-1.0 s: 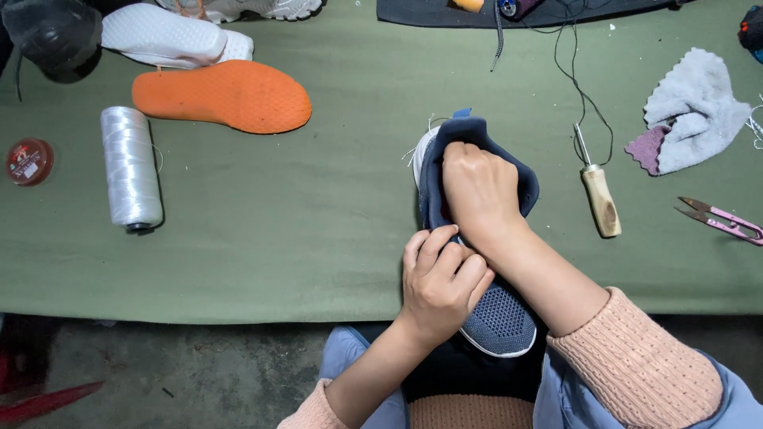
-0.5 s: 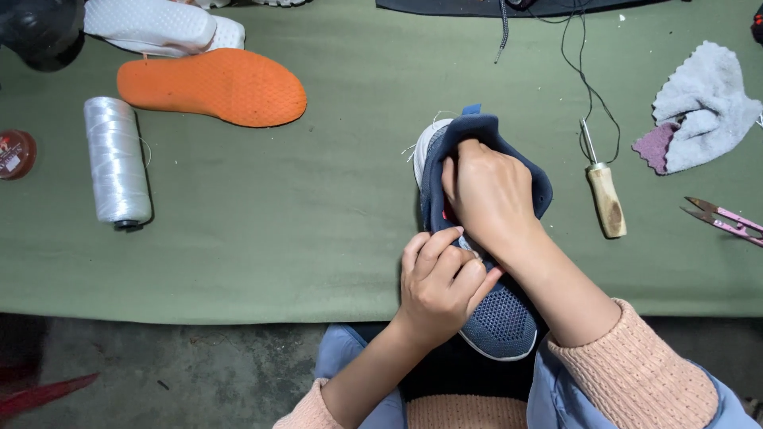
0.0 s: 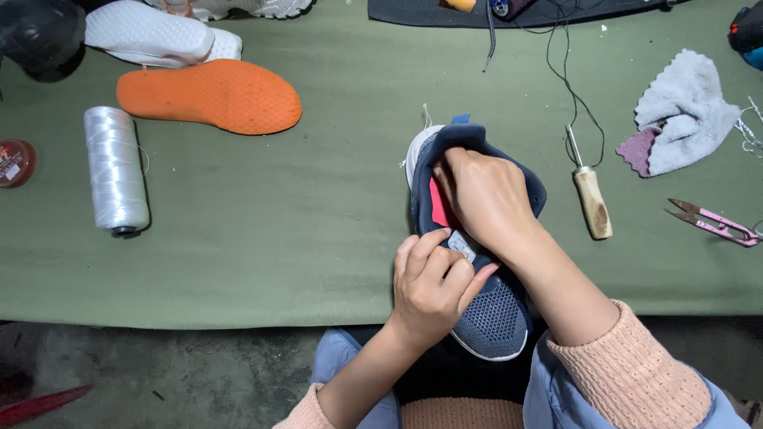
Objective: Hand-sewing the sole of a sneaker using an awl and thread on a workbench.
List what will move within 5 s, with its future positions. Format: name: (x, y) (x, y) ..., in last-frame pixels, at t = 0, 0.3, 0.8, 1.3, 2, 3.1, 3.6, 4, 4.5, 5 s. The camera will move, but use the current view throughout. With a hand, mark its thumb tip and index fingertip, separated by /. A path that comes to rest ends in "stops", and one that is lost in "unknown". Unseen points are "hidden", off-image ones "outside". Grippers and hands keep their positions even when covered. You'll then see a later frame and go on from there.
navy blue knit sneaker: (472, 241) (472, 239) (475, 241) (471, 241) (469, 240) (473, 237) (488, 237) (475, 236) (560, 277) (531, 303)
left hand: (492, 264)/(461, 277) (492, 262)/(461, 275) (493, 266)/(462, 276) (486, 263)/(461, 273) (479, 257)/(459, 271) (480, 258)/(457, 264) (446, 192)/(437, 183) (440, 168)/(422, 130) (566, 329)/(478, 232) (608, 387)/(500, 267)
right hand: (438, 167)/(455, 177) (435, 169)/(450, 177) (434, 175)/(448, 190) (441, 175)/(444, 177) (438, 172)/(445, 176) (493, 307)/(529, 311) (543, 277)/(517, 265) (472, 223)/(462, 192) unknown

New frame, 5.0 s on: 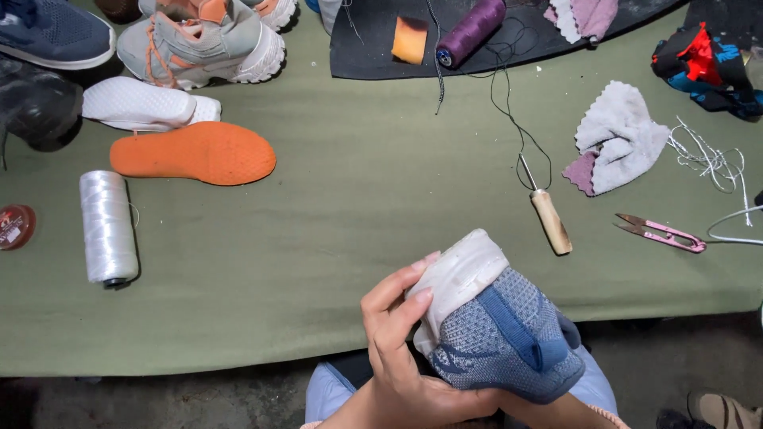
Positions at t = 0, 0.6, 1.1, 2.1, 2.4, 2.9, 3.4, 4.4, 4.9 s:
navy blue knit sneaker: (495, 322) (481, 294) (447, 304) (449, 289) (463, 215) (440, 131) (402, 93) (417, 132) (426, 128)
left hand: (519, 390)/(422, 290) (468, 312)/(398, 234) (413, 236)/(395, 215) (438, 243)/(437, 249) (432, 222)/(453, 224) (378, 190)/(391, 169) (416, 196)/(417, 198) (435, 208)/(435, 208) (441, 227)/(446, 227)
right hand: (450, 420)/(447, 403) (423, 328)/(419, 305) (487, 297)/(471, 269) (472, 229)/(453, 206) (426, 167)/(425, 174) (433, 147)/(419, 143) (497, 200)/(473, 193) (444, 50)/(445, 35) (453, 189)/(446, 177)

